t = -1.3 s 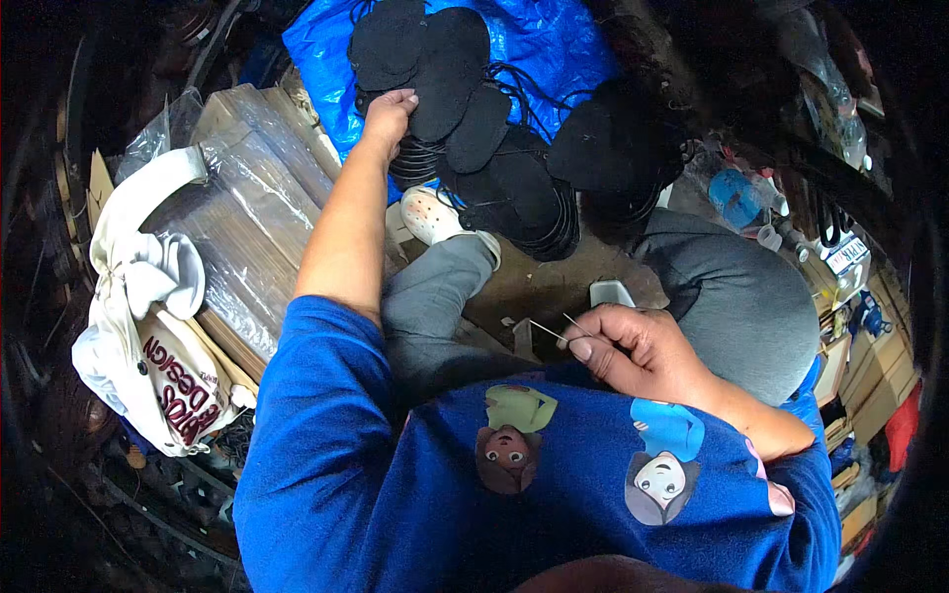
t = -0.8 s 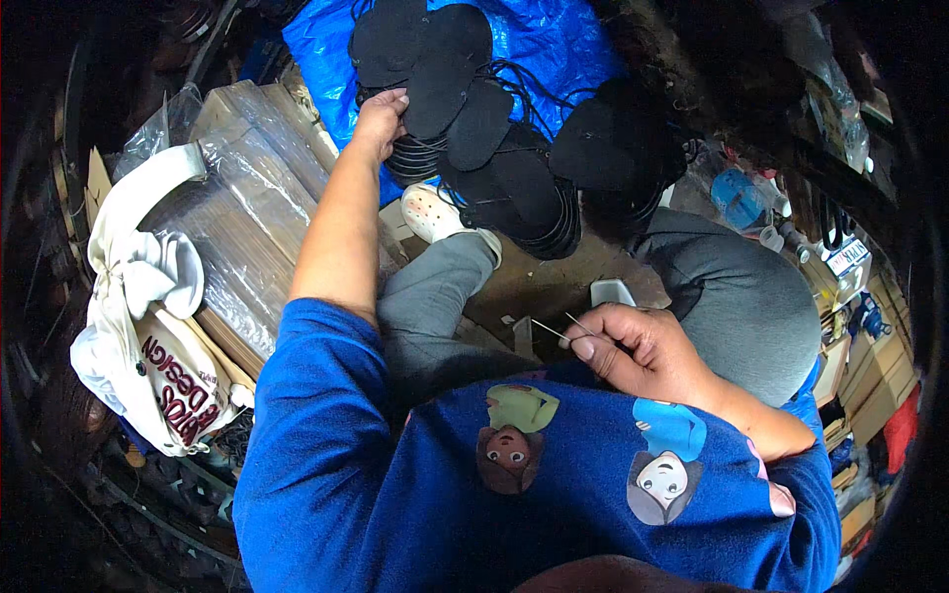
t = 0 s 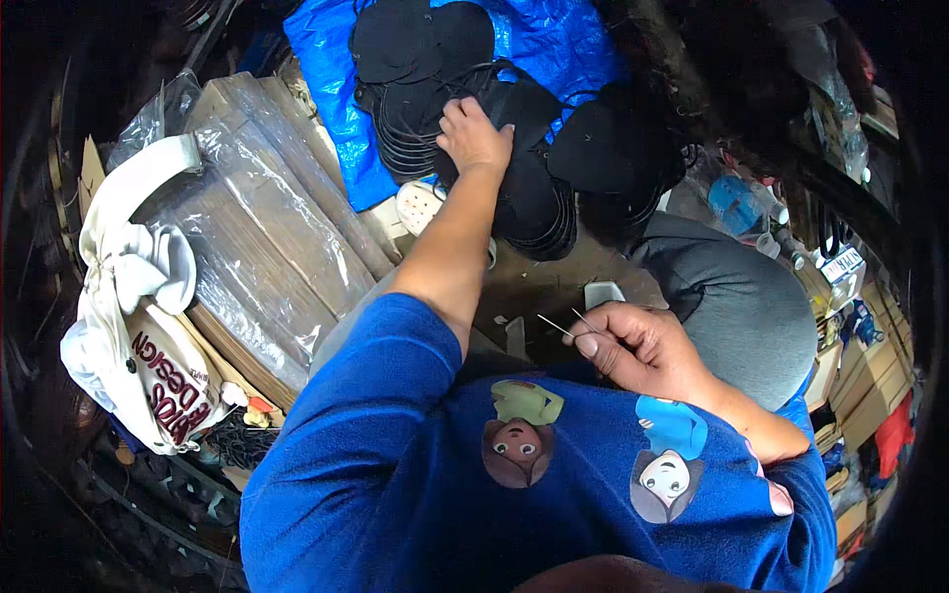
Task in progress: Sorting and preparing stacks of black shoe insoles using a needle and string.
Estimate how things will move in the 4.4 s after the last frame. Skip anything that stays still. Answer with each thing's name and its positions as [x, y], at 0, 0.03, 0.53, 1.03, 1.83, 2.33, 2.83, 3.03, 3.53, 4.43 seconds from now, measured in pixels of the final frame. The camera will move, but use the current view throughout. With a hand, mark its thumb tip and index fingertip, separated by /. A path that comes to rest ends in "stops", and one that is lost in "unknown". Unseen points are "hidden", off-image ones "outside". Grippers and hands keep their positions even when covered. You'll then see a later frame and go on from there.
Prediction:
metal needles with string: [565, 328] [564, 328] [565, 330] [563, 333] [579, 329] [577, 333] [584, 332] [590, 323] [581, 331] [569, 348]
black shoe insole: [512, 114] [511, 114] [530, 100] [593, 160] hidden hidden hidden hidden hidden hidden
black shoe insole: [457, 44] [457, 44] [457, 44] hidden hidden [521, 87] [520, 86] [520, 95] [592, 103] [613, 219]
left hand: [509, 127]/[469, 105] [510, 129]/[470, 107] [517, 109]/[503, 97] [469, 107]/[460, 83] [579, 182]/[600, 132] [527, 115]/[509, 68] [502, 90]/[481, 52] [492, 94]/[482, 69] [540, 107]/[527, 79] [605, 209]/[590, 190]
right hand: [583, 349]/[576, 342] [584, 349]/[576, 342] [583, 351]/[575, 344] [582, 350]/[572, 346] [596, 344]/[589, 343] [596, 348]/[588, 345] [601, 352]/[598, 341] [609, 341]/[604, 329] [603, 349]/[594, 339] [596, 365]/[582, 358]

